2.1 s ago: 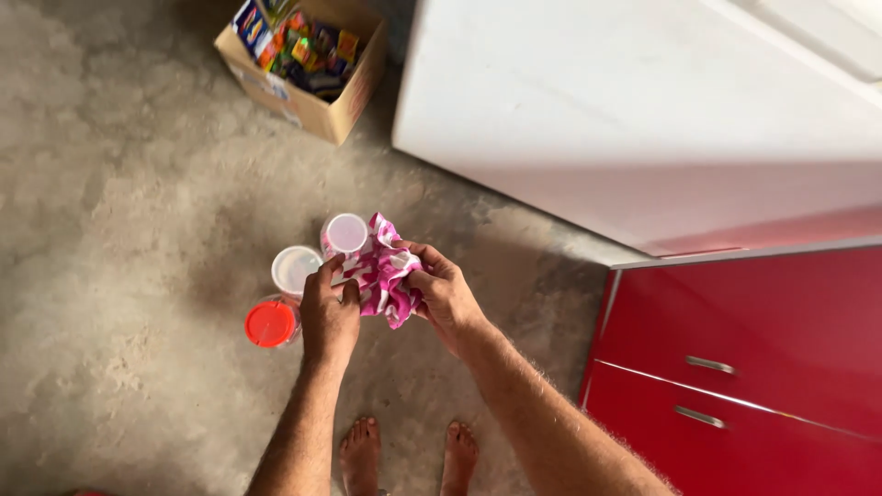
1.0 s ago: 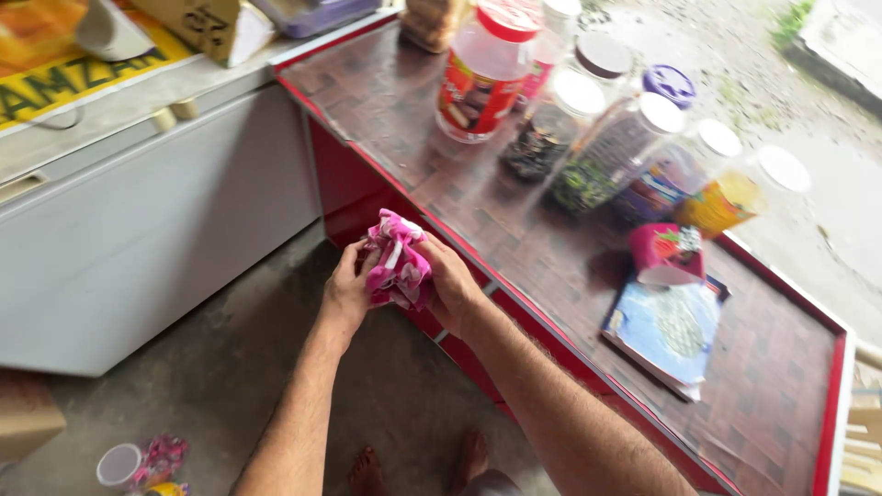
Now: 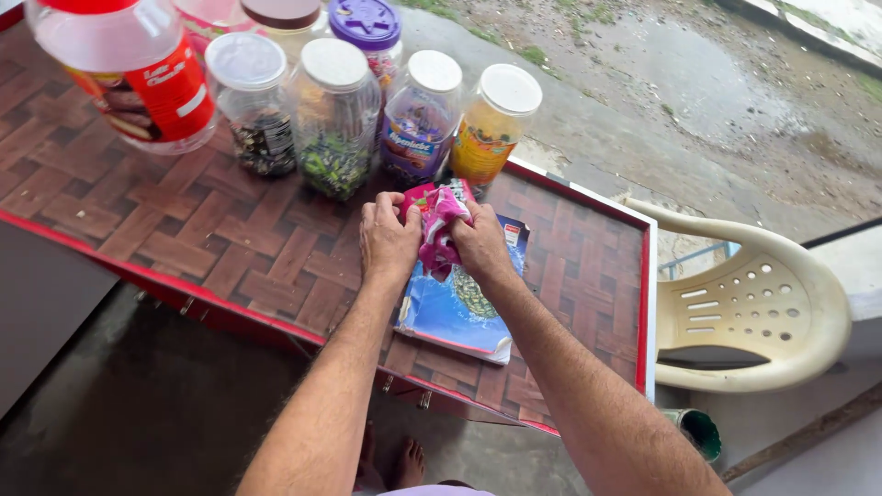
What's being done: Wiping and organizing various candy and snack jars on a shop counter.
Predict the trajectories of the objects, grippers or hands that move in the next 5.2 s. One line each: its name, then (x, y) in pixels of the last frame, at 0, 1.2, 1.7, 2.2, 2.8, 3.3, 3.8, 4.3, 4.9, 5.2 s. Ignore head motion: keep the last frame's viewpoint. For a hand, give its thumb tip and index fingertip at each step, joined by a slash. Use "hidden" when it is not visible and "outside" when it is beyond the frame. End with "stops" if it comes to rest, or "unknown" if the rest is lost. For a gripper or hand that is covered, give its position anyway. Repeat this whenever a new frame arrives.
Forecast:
pink and white cloth: (442, 231) (358, 254) (380, 269) (380, 269) (380, 269) (380, 269) (380, 269) (380, 269) hidden hidden
pink jelly candy carton: (430, 201) (323, 205) (307, 192) (350, 223) (337, 229) (258, 186) (25, 151) outside outside outside
left hand: (416, 208)/(397, 198) (283, 201)/(281, 192) (275, 187)/(243, 194) (330, 224)/(309, 212) (317, 241)/(277, 214) (229, 215)/(210, 184) outside outside outside outside
right hand: (453, 211)/(450, 213) (370, 242)/(370, 197) (358, 235)/(354, 185) (394, 216)/(389, 199) (373, 235)/(378, 179) (239, 196)/(237, 173) (12, 189)/(12, 177) outside outside outside

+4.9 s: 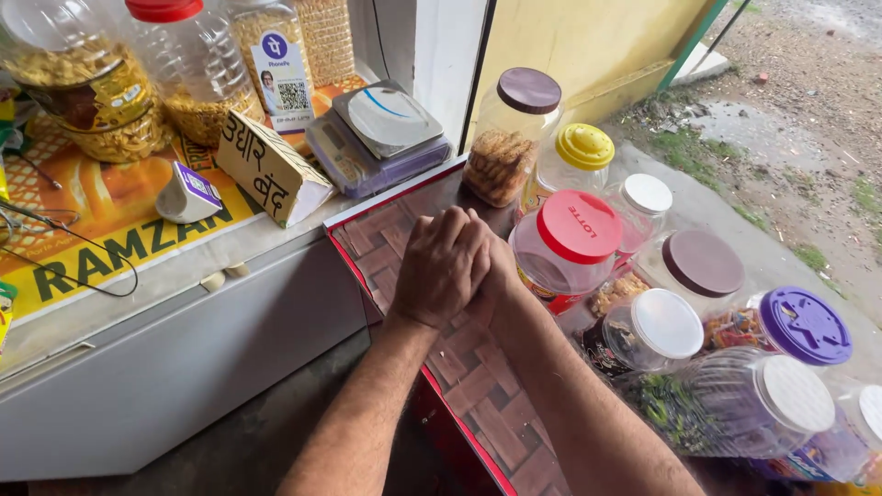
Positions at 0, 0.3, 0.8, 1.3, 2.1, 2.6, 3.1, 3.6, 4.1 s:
pink jelly candy carton: (420, 251) (409, 214) (395, 164) (392, 144) (389, 118) (405, 90) (419, 67) (444, 47) hidden
left hand: (488, 242)/(478, 237) (445, 167)/(447, 174) (384, 161)/(377, 103) (386, 159)/(387, 127) (399, 111)/(397, 96) (410, 84)/(415, 90) (423, 26)/(437, 27) (437, 48)/(445, 42) (423, 67)/(429, 61)
right hand: (478, 210)/(456, 228) (455, 197)/(431, 207) (404, 156)/(397, 159) (387, 136)/(377, 139) (428, 90)/(380, 101) (423, 86)/(389, 97) (420, 43)/(420, 44) (438, 42)/(454, 42) (437, 70)/(452, 70)

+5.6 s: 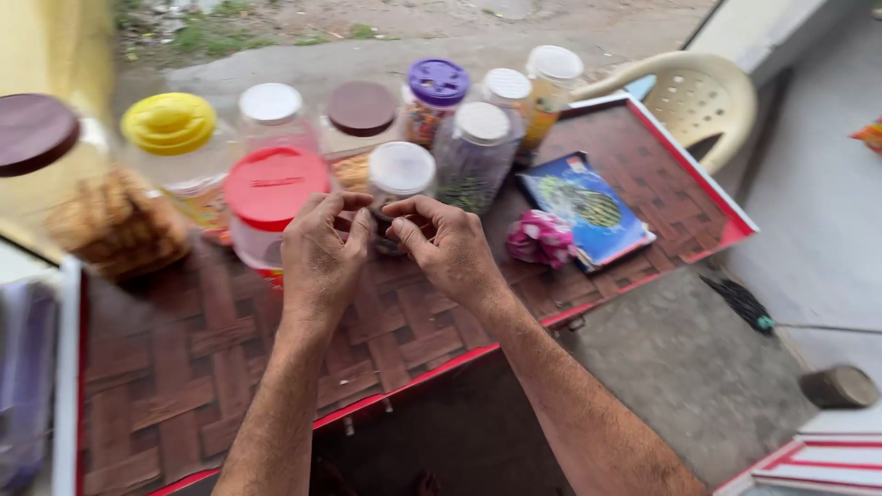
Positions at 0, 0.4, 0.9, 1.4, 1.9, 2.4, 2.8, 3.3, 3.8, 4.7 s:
pink and white cloth: (542, 238) (542, 238) (542, 238) (554, 227) (592, 174) (618, 127) (611, 104) (628, 43) outside (606, 40)
yellow-label jar with white lid: (546, 99) (546, 99) (546, 99) (546, 99) (546, 99) (546, 99) (546, 99) (542, 65) (558, 83) (581, 118)
left hand: (366, 213)/(366, 200) (557, 213)/(555, 204) (557, 214)/(549, 189) (546, 206)/(534, 199) (579, 147)/(559, 151) (595, 105)/(585, 108) (596, 85)/(581, 63) (575, 58)/(546, 15) (603, 63)/(567, 34) (618, 75)/(594, 39)
right hand: (395, 223)/(387, 210) (568, 208)/(564, 198) (570, 169)/(564, 159) (562, 174)/(550, 163) (597, 181)/(579, 129) (620, 122)/(619, 95) (616, 96)/(605, 74) (629, 36)/(629, 13) outside (607, 42)/(591, 23)

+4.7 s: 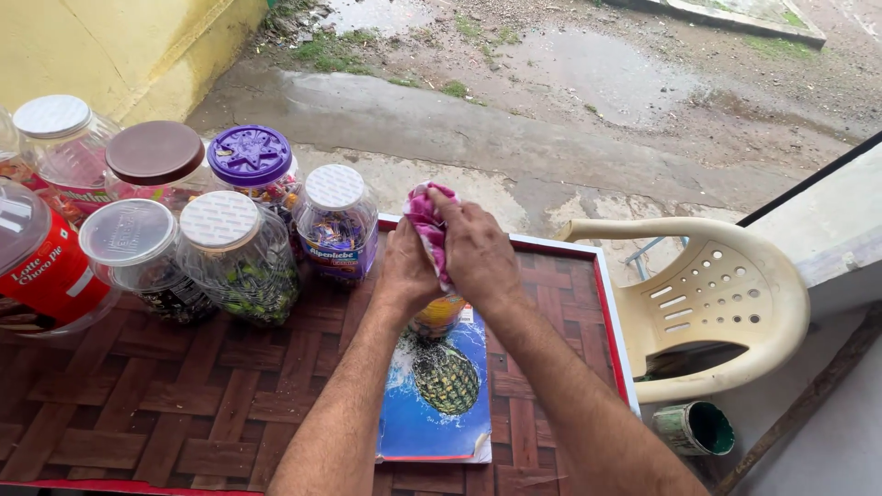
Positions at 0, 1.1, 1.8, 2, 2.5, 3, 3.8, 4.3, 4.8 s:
pink and white cloth: (430, 223) (446, 255) (461, 282) (444, 223) (497, 253) (473, 254) (457, 277) (443, 246) (433, 236)
yellow-label jar with white lid: (433, 292) (413, 268) (432, 288) (434, 287) (456, 287) (450, 282) (430, 311) (425, 305) (421, 304)
left hand: (463, 268)/(434, 213) (429, 264)/(377, 207) (447, 242)/(409, 205) (464, 237)/(408, 209) (486, 275)/(488, 206) (478, 257)/(419, 218) (448, 266)/(439, 226) (441, 253)/(427, 219) (429, 229)/(409, 215)
right hand: (440, 225)/(438, 192) (462, 251)/(451, 227) (466, 265)/(456, 271) (462, 226)/(441, 228) (499, 228)/(480, 223) (489, 223)/(474, 231) (450, 235)/(433, 231) (448, 224)/(433, 220) (445, 223)/(428, 218)

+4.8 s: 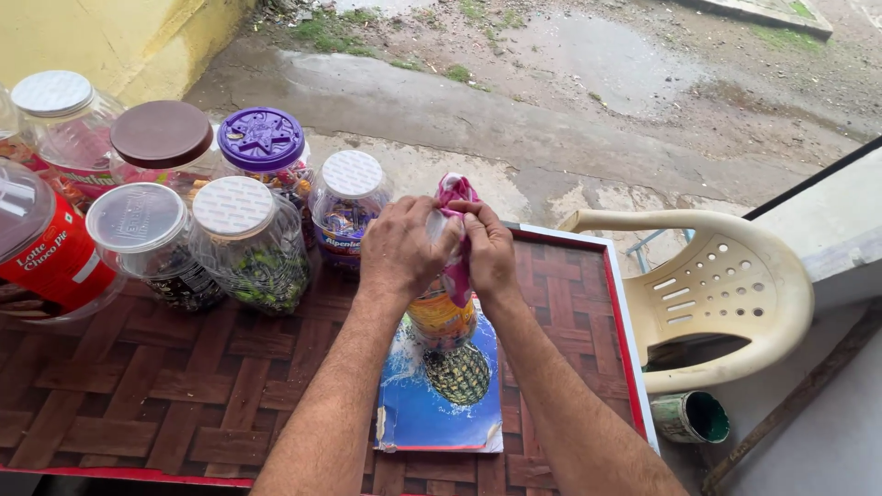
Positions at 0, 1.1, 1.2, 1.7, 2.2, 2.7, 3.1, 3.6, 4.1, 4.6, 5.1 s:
pink and white cloth: (458, 227) (481, 209) (469, 209) (471, 249) (478, 290) (373, 333) outside outside outside outside outside
yellow-label jar with white lid: (441, 295) (465, 299) (462, 304) (468, 303) (424, 271) (308, 340) outside outside outside outside outside
left hand: (456, 220)/(435, 205) (503, 310)/(466, 226) (501, 295)/(458, 223) (489, 269)/(450, 212) (455, 237)/(365, 224) (340, 327)/(210, 326) outside outside outside outside outside
right hand: (470, 215)/(452, 209) (469, 231)/(474, 219) (456, 233)/(463, 222) (482, 257)/(477, 250) (477, 303)/(480, 277) (364, 320)/(366, 295) outside/(67, 483) outside outside outside outside

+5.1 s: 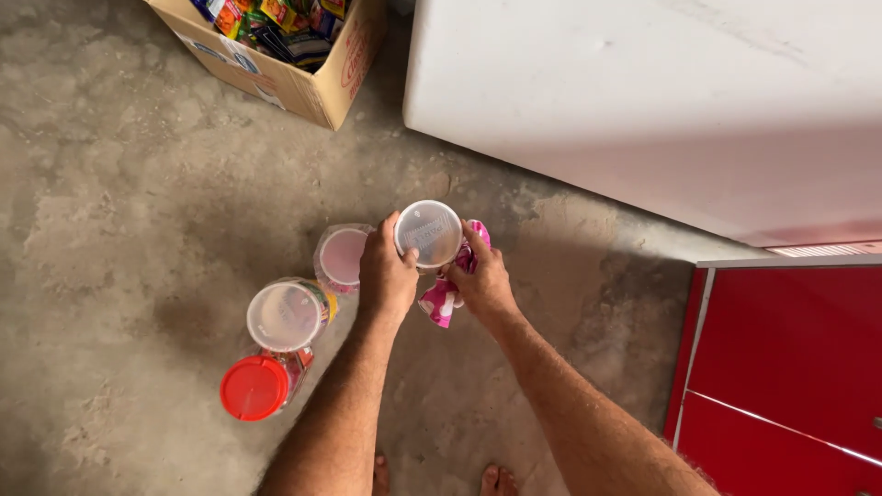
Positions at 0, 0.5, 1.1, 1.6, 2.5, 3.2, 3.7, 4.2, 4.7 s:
pink and white cloth: (449, 284) (450, 277) (588, 407) outside hidden hidden hidden hidden hidden
yellow-label jar with white lid: (427, 238) (420, 243) (421, 260) (421, 260) (421, 260) hidden hidden hidden hidden
left hand: (415, 251)/(394, 213) (429, 274)/(409, 234) (467, 359)/(457, 301) outside unknown
right hand: (442, 270)/(465, 223) (436, 276)/(467, 236) (620, 362)/(588, 336) unknown

